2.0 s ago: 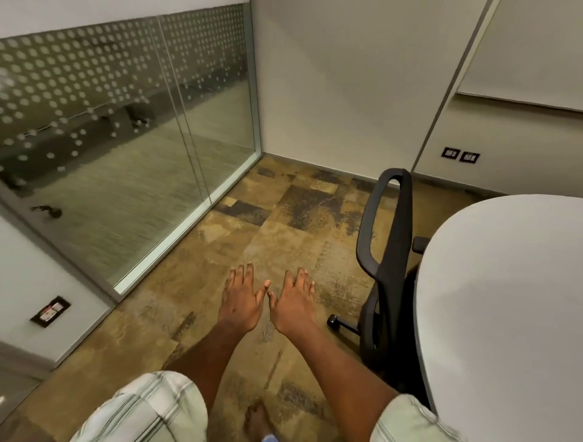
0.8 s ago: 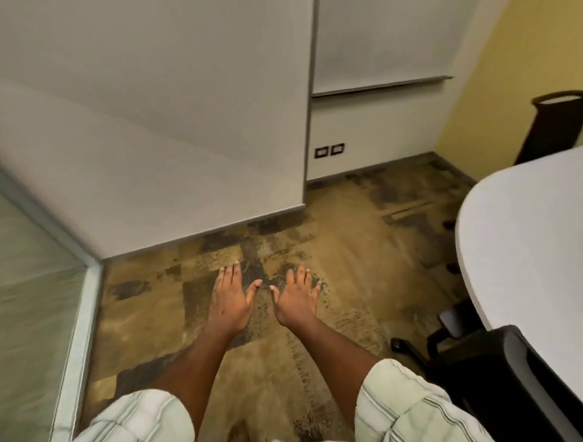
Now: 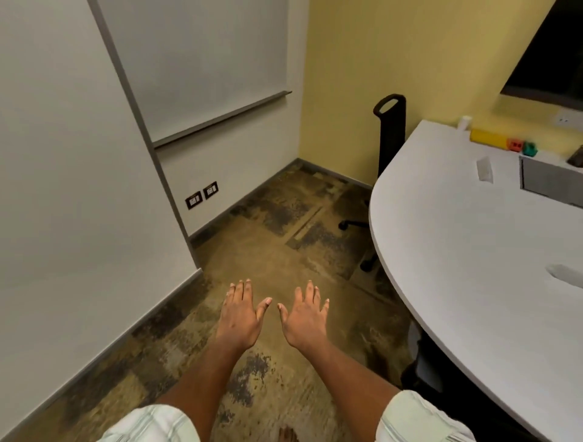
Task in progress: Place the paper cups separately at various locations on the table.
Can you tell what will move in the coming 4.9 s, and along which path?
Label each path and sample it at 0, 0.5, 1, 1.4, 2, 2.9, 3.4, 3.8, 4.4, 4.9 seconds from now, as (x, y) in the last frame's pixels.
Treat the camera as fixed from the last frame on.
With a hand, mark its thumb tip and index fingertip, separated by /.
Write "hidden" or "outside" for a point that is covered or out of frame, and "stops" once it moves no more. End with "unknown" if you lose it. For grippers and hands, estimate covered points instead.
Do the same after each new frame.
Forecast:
left hand: (267, 296)/(245, 278) (278, 201)/(265, 191) (289, 150)/(283, 144) (309, 116)/(303, 110) (334, 103)/(331, 99) (384, 83)/(389, 76) (416, 90)/(422, 86) (432, 91)/(440, 90) (442, 105)/(450, 104) (444, 107)/(451, 105)
right hand: (281, 302)/(299, 285) (285, 207)/(301, 200) (294, 153)/(308, 153) (313, 123)/(325, 122) (337, 104)/(348, 103) (389, 88)/(400, 84) (419, 95)/(431, 93) (436, 100)/(445, 101) (458, 115)/(467, 116) (460, 117)/(466, 120)

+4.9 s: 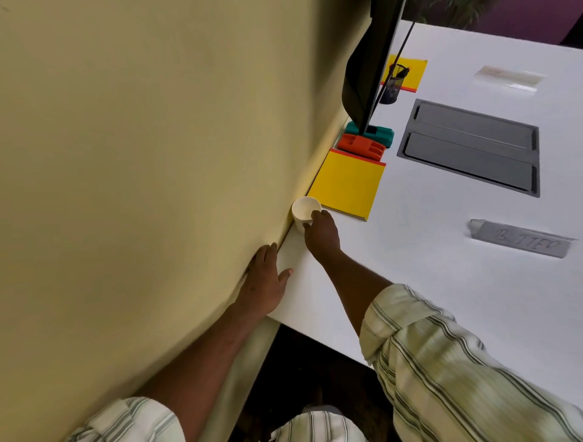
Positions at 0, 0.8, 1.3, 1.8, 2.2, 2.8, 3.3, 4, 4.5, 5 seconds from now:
white paper cup: (306, 211) (342, 280) outside hidden hidden outside outside outside outside outside
left hand: (290, 266)/(272, 240) (363, 344)/(333, 277) outside unknown
right hand: (307, 224)/(315, 214) (340, 327)/(360, 309) outside unknown

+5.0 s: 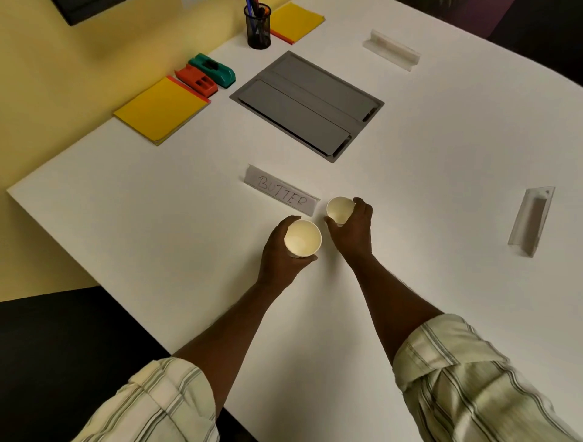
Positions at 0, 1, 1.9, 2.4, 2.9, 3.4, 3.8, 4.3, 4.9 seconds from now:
white paper cup: (302, 239) (369, 329) outside outside outside outside outside outside outside
left hand: (319, 260)/(295, 220) (391, 368)/(370, 309) outside outside outside outside outside outside outside
right hand: (325, 220)/(354, 200) (397, 362)/(408, 325) outside outside outside outside outside outside outside

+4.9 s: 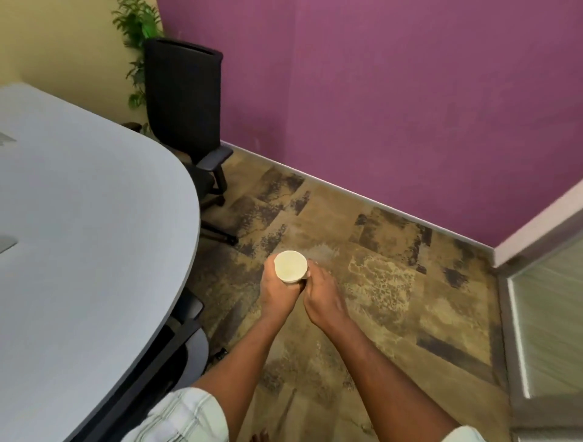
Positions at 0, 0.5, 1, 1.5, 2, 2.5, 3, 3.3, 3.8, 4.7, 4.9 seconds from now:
white paper cup: (291, 267) (265, 216) (215, 183) (162, 173) (134, 165) (116, 172) (65, 178) (27, 185) outside (17, 218) (17, 218)
white paper cup: hidden hidden hidden hidden hidden hidden (70, 189) (45, 202) (28, 218) (25, 234) (21, 235)
left hand: (308, 278)/(286, 255) (283, 217)/(261, 203) (231, 181)/(208, 176) (179, 169)/(152, 167) (154, 157)/(126, 161) (133, 163)/(99, 169) (88, 178)/(57, 186) (63, 191)/(29, 201) (50, 210)/(13, 224) (45, 226)/(7, 242) (43, 225)/(4, 242)
right hand: (308, 271)/(303, 260) (278, 203)/(270, 197) (224, 173)/(218, 166) (162, 163)/(158, 157) (145, 162)/(124, 151) (126, 166)/(102, 156) (73, 175)/(53, 163) (34, 180)/(17, 170) (2, 183)/(3, 178) (21, 221)/(22, 212) (21, 221)/(19, 211)

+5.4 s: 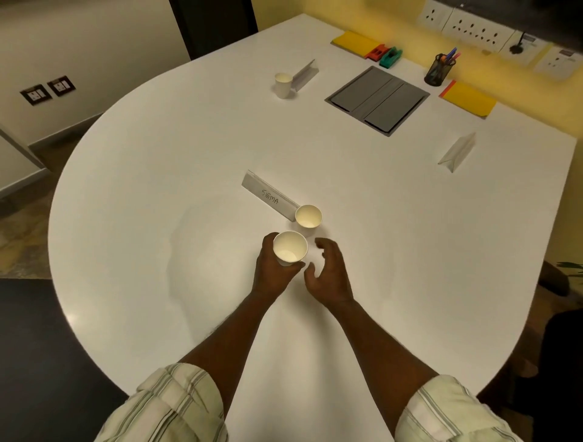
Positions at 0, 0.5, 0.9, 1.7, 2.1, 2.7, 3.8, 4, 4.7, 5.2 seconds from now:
white paper cup: (290, 249) (348, 330) (417, 412) outside outside outside outside outside outside (559, 123)
left hand: (307, 266)/(282, 238) (371, 357)/(340, 319) outside/(413, 394) outside outside outside outside outside outside (563, 141)/(538, 146)
right hand: (309, 265)/(317, 243) (341, 360)/(368, 311) (398, 431)/(442, 385) outside outside outside outside outside outside (560, 134)/(559, 114)

